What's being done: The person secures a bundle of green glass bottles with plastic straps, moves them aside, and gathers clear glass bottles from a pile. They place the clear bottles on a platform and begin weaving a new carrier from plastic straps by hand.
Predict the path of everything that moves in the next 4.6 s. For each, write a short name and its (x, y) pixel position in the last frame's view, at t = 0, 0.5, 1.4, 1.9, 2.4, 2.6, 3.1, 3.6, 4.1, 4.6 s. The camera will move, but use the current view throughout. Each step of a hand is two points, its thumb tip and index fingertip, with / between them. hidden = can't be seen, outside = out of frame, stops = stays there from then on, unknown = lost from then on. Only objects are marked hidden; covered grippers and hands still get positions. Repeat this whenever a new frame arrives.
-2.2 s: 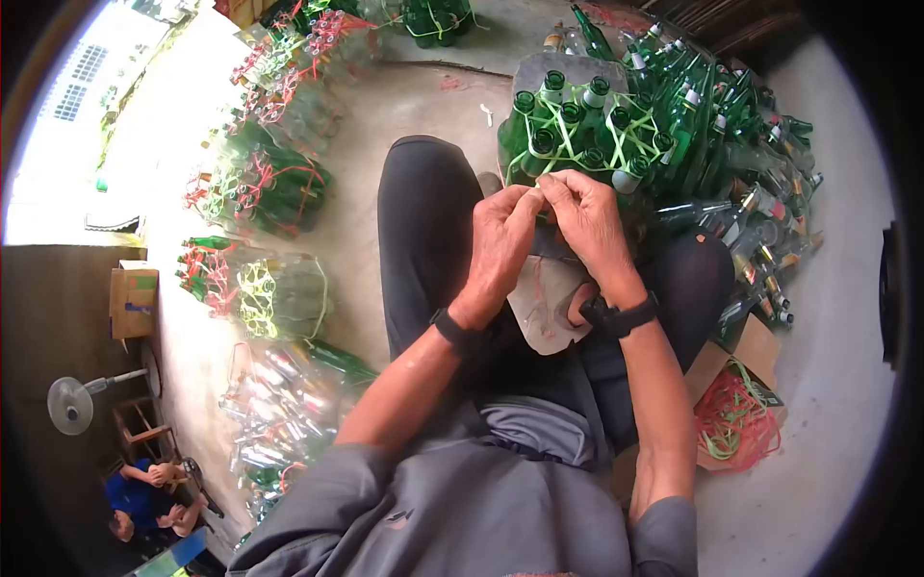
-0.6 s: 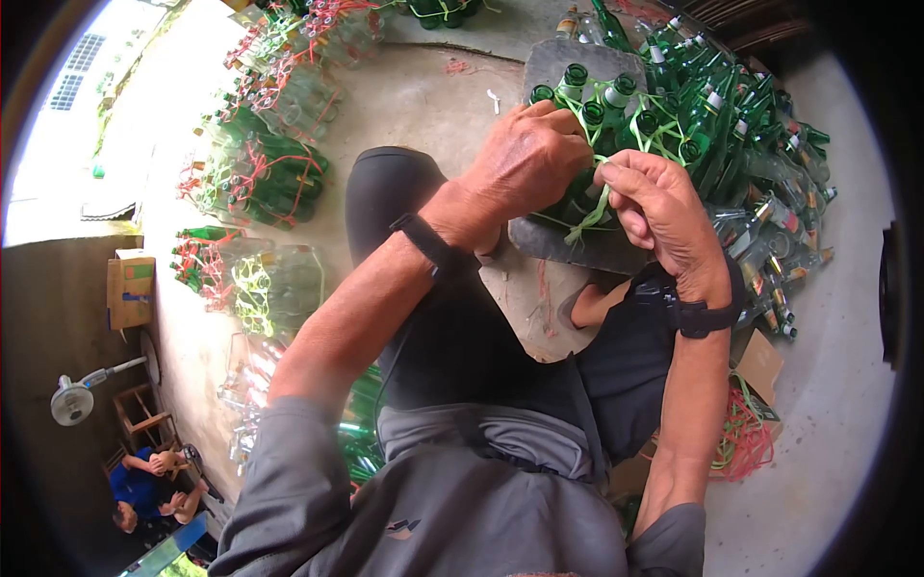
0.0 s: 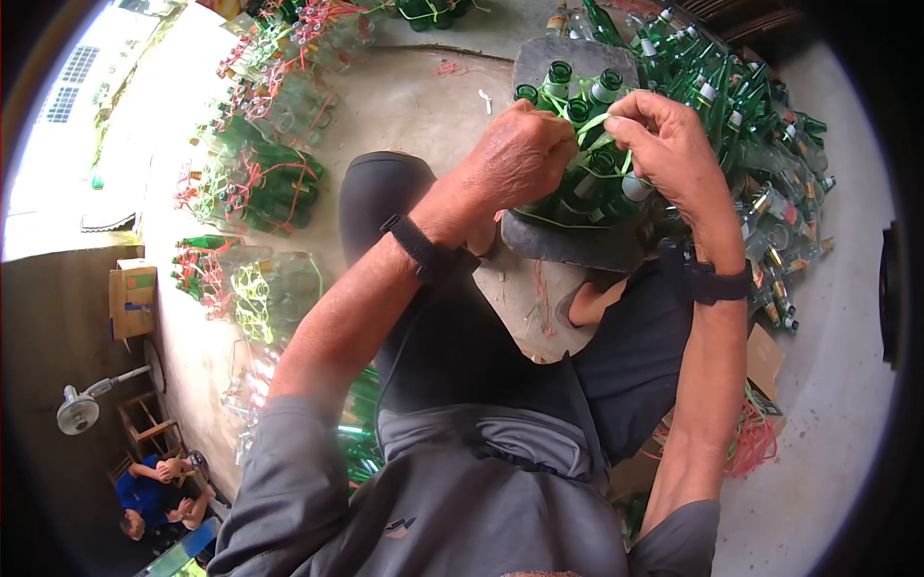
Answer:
light green plastic strap: (592, 130) (590, 128) (582, 134) (581, 137) (582, 132) (581, 132) (580, 131) (579, 138) (578, 145) (576, 134)
right hand: (608, 123)/(609, 133) (621, 113)/(623, 113) (592, 136)/(598, 142) (587, 145)/(601, 149) (586, 148)/(597, 151) (584, 149)/(598, 152) (588, 150)/(596, 151) (595, 140)/(589, 141) (597, 151)/(598, 143) (584, 153)/(582, 141)

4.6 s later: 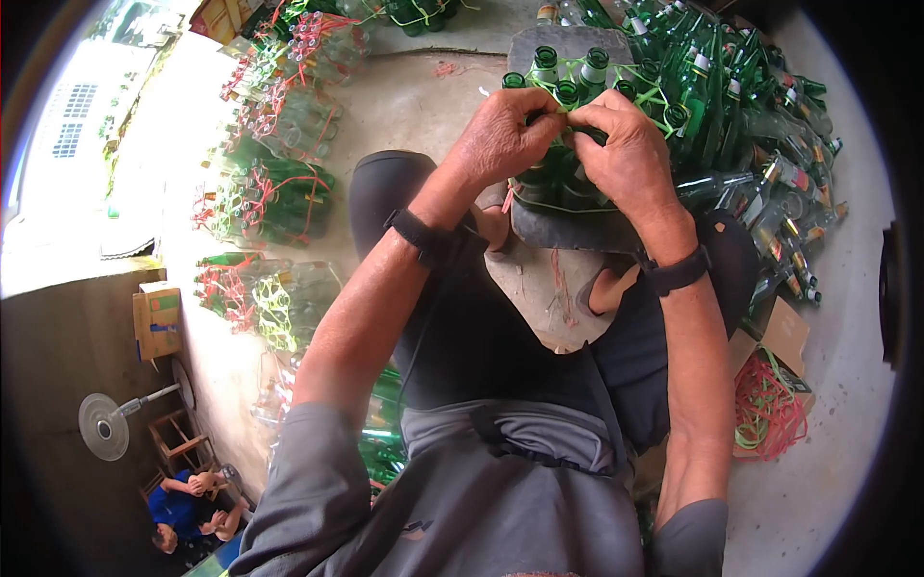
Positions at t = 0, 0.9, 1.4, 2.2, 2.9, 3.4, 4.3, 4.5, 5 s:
light green plastic strap: (566, 115) (567, 116) (570, 124) (570, 129) (572, 133) (574, 145) (568, 157) stops
left hand: (555, 123)/(555, 125) (554, 121)/(552, 121) (559, 126)/(559, 122) (557, 128)/(560, 124) (553, 142)/(567, 130) (556, 146)/(572, 138) (555, 150)/(566, 143) stops
right hand: (576, 133)/(573, 121) (584, 127)/(586, 127) (585, 128)/(589, 127) (588, 137)/(586, 130) (592, 149)/(583, 140) (584, 173)/(580, 163) (576, 164)/(556, 174) (570, 162)/(553, 173) (562, 175)/(552, 196)

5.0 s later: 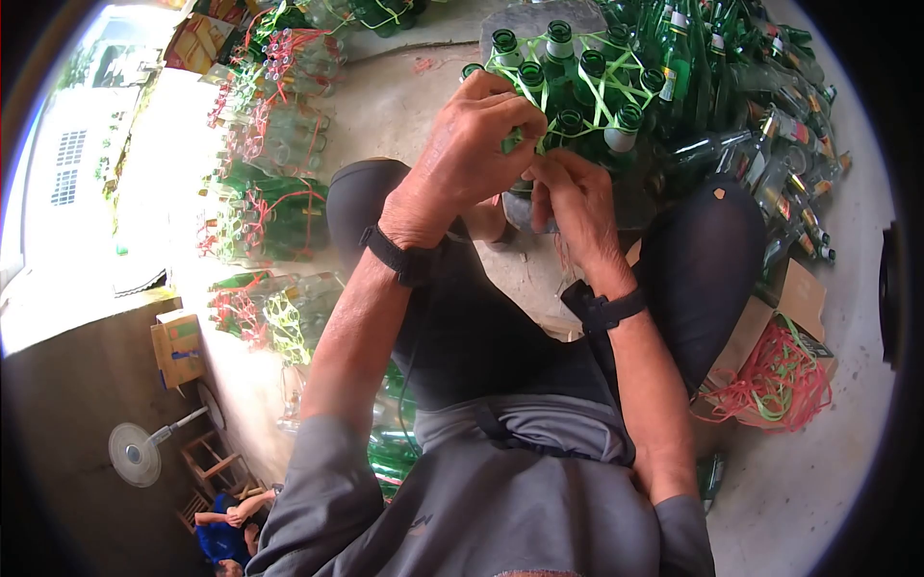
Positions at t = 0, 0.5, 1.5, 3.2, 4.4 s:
right hand: (536, 160)/(529, 183) (560, 142)/(542, 155) (536, 163)/(561, 148) (559, 159)/(555, 149) (547, 161)/(548, 160)

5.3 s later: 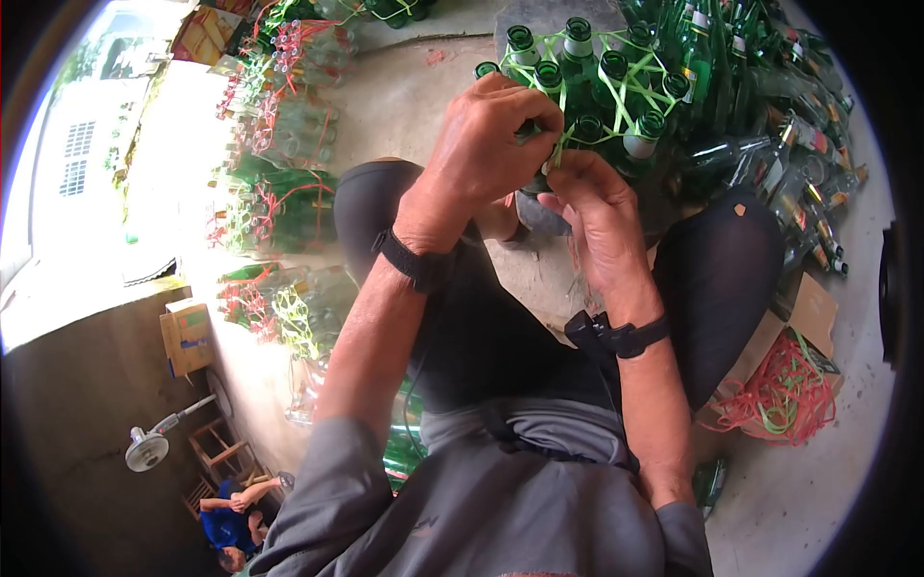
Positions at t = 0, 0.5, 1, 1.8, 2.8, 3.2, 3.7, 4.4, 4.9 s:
light green plastic strap: (554, 154) (557, 154) (558, 153) (561, 151) (563, 142) (571, 144) (574, 129) stops
left hand: (545, 131)/(554, 122) (545, 131)/(554, 121) (542, 125)/(552, 117) (543, 129)/(554, 123) (545, 101)/(556, 91) (550, 106)/(555, 89) (489, 116)/(499, 96) (494, 169)/(498, 164) (501, 167)/(499, 160)
right hand: (558, 172)/(552, 163) (551, 175)/(551, 174) (549, 174)/(550, 175) (559, 179)/(562, 173) (570, 165)/(562, 155) (605, 165)/(594, 158) (682, 175)/(660, 166) (733, 348)/(735, 350) (760, 391)/(767, 388)

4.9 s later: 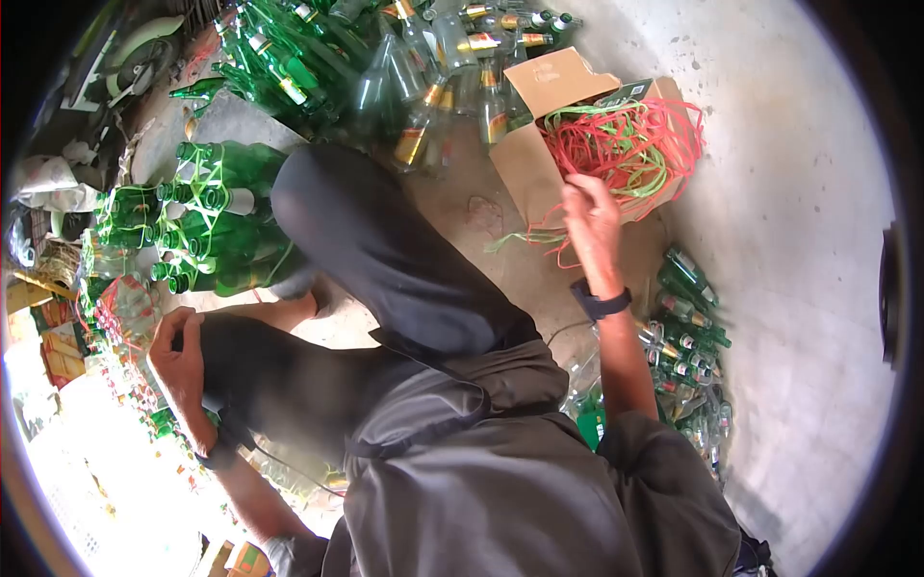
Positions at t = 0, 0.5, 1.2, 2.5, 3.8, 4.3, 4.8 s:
cardboard box of red and green straps: (595, 144) (601, 147) (605, 144) outside outside stops
left hand: (191, 317)/(190, 314) (194, 320)/(192, 316) (193, 321)/(190, 317) (191, 336)/(186, 326) (191, 338)/(187, 332) stops
right hand: (567, 189)/(571, 179) (605, 192)/(605, 193) (605, 203)/(600, 197) outside outside outside outside

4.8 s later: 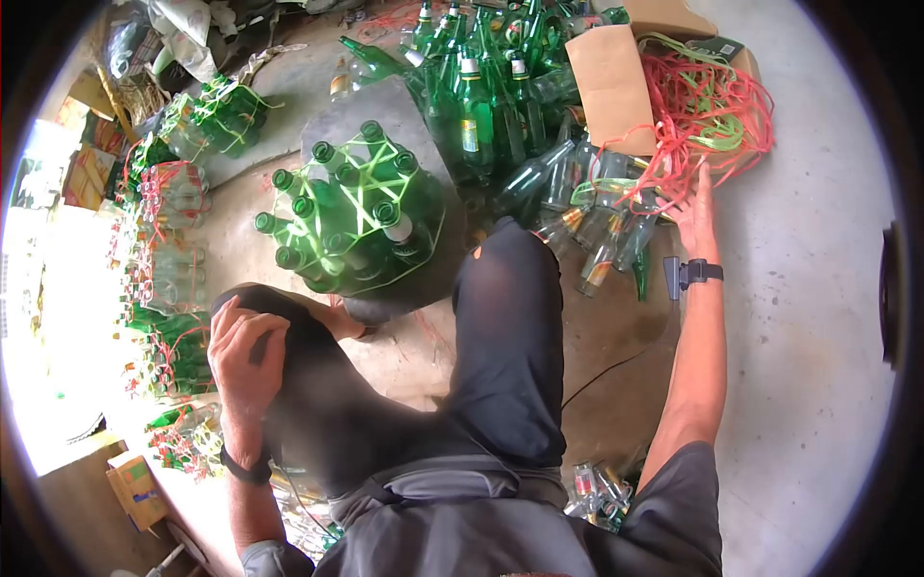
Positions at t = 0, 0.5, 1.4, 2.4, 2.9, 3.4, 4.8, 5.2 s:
cardboard box of red and green straps: (671, 98) (670, 98) outside (317, 70) (305, 77) (295, 77) (244, 146) (244, 146)
left hand: (275, 328)/(277, 320) (274, 329)/(275, 323) (275, 332)/(276, 328) (274, 332)/(272, 325) (278, 334)/(275, 326) (279, 334)/(275, 325) (273, 345)/(270, 339) (268, 347)/(264, 341)
right hand: (706, 164)/(685, 170) (682, 143)/(675, 143) outside/(615, 10) (365, 52)/(376, 66) (333, 51)/(364, 62) (319, 54)/(357, 64) (348, 201)/(288, 194) (350, 202)/(292, 191)

